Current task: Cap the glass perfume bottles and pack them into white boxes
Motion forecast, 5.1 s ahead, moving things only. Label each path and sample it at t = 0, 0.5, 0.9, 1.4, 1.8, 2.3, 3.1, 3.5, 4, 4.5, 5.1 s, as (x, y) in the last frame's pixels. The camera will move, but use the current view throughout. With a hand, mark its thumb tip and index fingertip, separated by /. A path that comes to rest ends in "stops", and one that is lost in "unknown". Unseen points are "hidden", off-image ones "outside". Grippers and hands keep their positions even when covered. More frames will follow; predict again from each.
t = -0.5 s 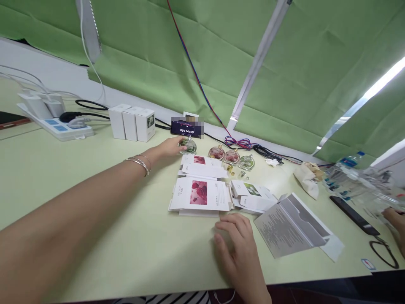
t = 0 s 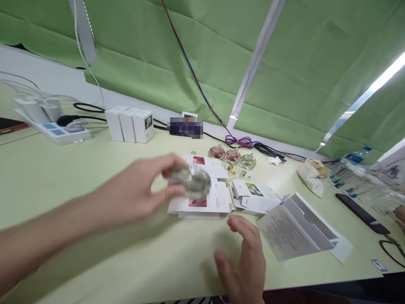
round green glass perfume bottle: (191, 182) (191, 256) (189, 256) (188, 256) (189, 256) (190, 250) (196, 249) (193, 248) (196, 248) (196, 250) (200, 250)
small silver spray nozzle: hidden hidden hidden hidden hidden (205, 184) (202, 244) (201, 239) stops
left hand: (184, 185)/(186, 176) (198, 186)/(200, 183) (202, 156)/(202, 154) (197, 162)/(198, 159) (199, 163)/(201, 160) (204, 184)/(206, 186) (198, 241)/(205, 244) (206, 242)/(204, 239) (208, 242)/(197, 239) (204, 243)/(200, 241) (207, 244)/(205, 244)
right hand: (219, 249)/(228, 220) (187, 274)/(193, 254) (180, 273)/(191, 250) (179, 271)/(189, 250) (181, 281)/(189, 249) (186, 267)/(191, 247) (187, 264)/(190, 242) stops

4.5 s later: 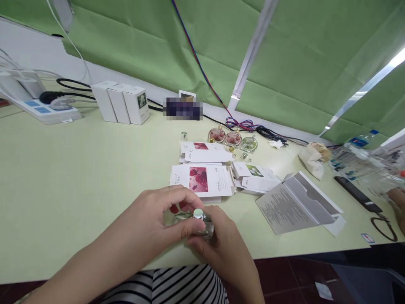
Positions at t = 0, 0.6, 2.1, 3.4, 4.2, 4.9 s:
round green glass perfume bottle: (194, 225) (198, 225) (198, 226) (205, 235) (206, 240) (208, 244)
small silver spray nozzle: (199, 215) (198, 215) (200, 214) (202, 205) (201, 208) (200, 210)
left hand: (202, 218)/(198, 217) (204, 219)/(202, 220) (208, 222)/(205, 218) (211, 196)/(208, 210) unknown
right hand: (187, 237)/(189, 220) (188, 236)/(189, 221) (188, 237)/(190, 218) (202, 243)/(199, 208) (203, 241)/(198, 213) (207, 239)/(202, 216)

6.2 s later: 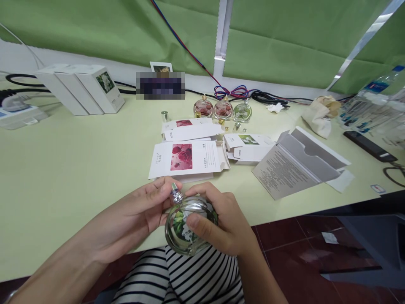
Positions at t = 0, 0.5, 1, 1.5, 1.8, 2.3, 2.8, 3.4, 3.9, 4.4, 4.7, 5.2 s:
round green glass perfume bottle: (190, 225) (188, 218) (171, 211) (162, 215) (160, 214) (162, 214) (160, 212) (160, 212) (163, 211) (180, 212) (180, 210) (185, 212)
small silver spray nozzle: (175, 192) (172, 192) (175, 199) (175, 202) (176, 203) (173, 203) (170, 203) (169, 203) (171, 203) (184, 202) (184, 200) hidden
shiny silver bottle cap: (165, 117) (165, 117) (165, 117) (165, 117) (165, 117) (165, 117) (165, 117) (165, 117) (165, 117) (165, 117) (160, 114) (169, 193)
left hand: (175, 183)/(183, 191) (175, 189)/(177, 195) (185, 200)/(187, 200) (180, 204)/(188, 197) (183, 203)/(181, 204) (180, 202)/(186, 202) (182, 202)/(188, 200) (182, 203)/(186, 199) (183, 206)/(188, 199) (134, 97)/(136, 84) (169, 115)/(166, 111) (162, 199)/(170, 188)
right hand: (186, 220)/(184, 201) (181, 219)/(181, 195) (180, 218)/(165, 193) (184, 218)/(163, 198) (185, 218)/(163, 196) (183, 217)/(158, 196) (184, 217)/(157, 195) (181, 217)/(159, 194) (179, 219)/(159, 194) (179, 224)/(180, 178) (180, 224)/(179, 181) (178, 222)/(175, 185)

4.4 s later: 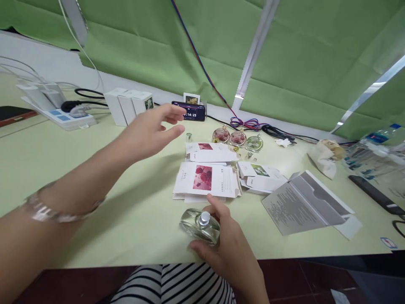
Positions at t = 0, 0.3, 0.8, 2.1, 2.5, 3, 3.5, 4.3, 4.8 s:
white perfume box with printed text: (302, 205) (302, 205) (302, 205) (312, 221) (231, 245) (224, 247) (225, 245) (228, 250) (227, 245)
round green glass perfume bottle: (200, 228) (199, 226) (205, 229) (357, 198) (252, 228) (223, 235) (216, 237) stops
shiny silver bottle cap: (189, 137) (187, 135) (202, 209) outside (319, 233) (260, 226) (234, 231) (227, 236) (227, 233)
left hand: (183, 126)/(184, 116) (195, 137)/(193, 133) (203, 213)/(209, 205) (291, 203)/(296, 207) (203, 231)/(210, 241) (192, 240)/(213, 205) (197, 238)/(214, 206) (200, 247)/(214, 214) (200, 242)/(208, 219)
right hand: (195, 240)/(205, 196) (197, 240)/(201, 198) (197, 238)/(199, 202) (374, 202)/outside (266, 240)/(290, 216) (238, 249)/(258, 213) (231, 252)/(227, 223) (242, 294)/(219, 235) (247, 269)/(248, 220)

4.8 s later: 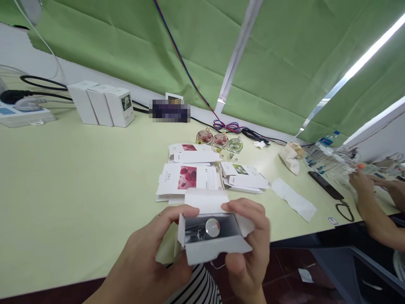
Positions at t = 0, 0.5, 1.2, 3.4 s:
white perfume box with printed text: (213, 236) (207, 225) (210, 225) (144, 104)
left hand: (186, 240)/(195, 217) (181, 239)/(185, 221) (182, 240)/(196, 238) (157, 87)/(148, 90)
right hand: (230, 252)/(231, 212) (224, 237)/(210, 227) (244, 231)/(244, 206) (243, 232)/(239, 220)

